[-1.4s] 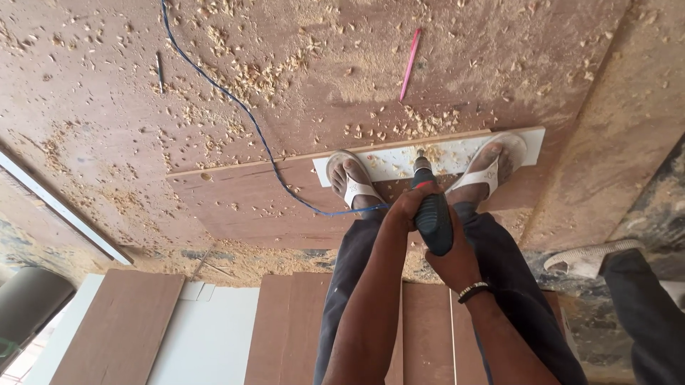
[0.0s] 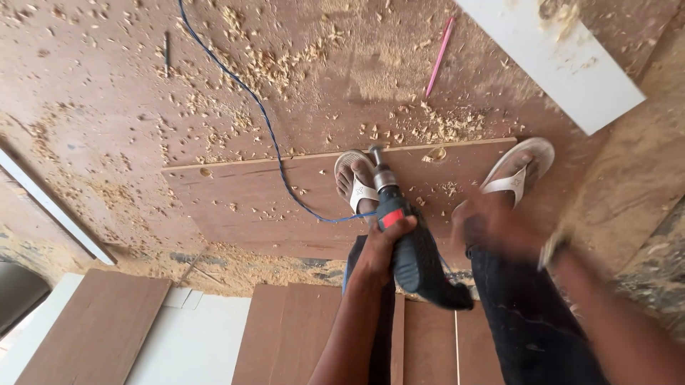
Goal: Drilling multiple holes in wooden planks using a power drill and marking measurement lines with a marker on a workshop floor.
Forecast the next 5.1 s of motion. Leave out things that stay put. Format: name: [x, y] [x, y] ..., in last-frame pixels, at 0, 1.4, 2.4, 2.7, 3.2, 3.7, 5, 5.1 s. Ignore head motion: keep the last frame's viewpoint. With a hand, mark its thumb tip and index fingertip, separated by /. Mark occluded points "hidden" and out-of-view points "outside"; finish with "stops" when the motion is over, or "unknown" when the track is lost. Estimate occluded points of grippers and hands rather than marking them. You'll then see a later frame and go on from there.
dark teal corded power drill: [407, 241] [452, 213] [456, 206] [449, 208] [454, 207] [455, 219] outside outside
left hand: [412, 221]/[405, 210] [440, 163]/[448, 182] [460, 178]/[461, 194] [452, 176]/[460, 190] [460, 174]/[459, 190] [459, 184]/[461, 199] outside outside
right hand: [468, 237]/[472, 195] [453, 264]/[475, 216] [452, 254]/[483, 200] [447, 257]/[477, 200] [448, 251]/[480, 199] [452, 269]/[484, 218] outside outside

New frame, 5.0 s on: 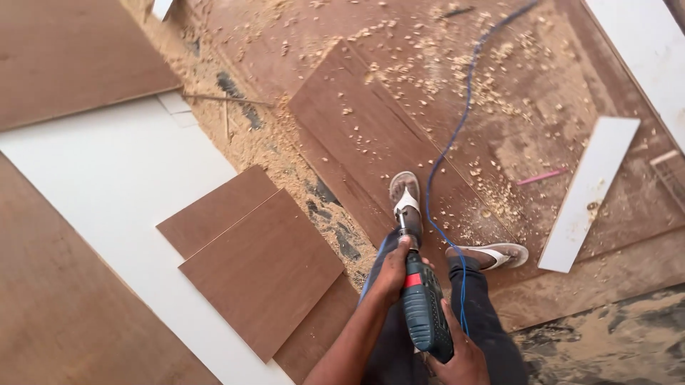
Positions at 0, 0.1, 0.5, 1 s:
dark teal corded power drill: [422, 299] [398, 287] [355, 259] [436, 164]
left hand: [403, 236]/[420, 253] [376, 229]/[395, 245] [327, 218]/[352, 228] [403, 130]/[419, 141]
right hand: [426, 350]/[446, 295] [414, 343]/[424, 284] [384, 307]/[369, 241] [464, 204]/[450, 134]

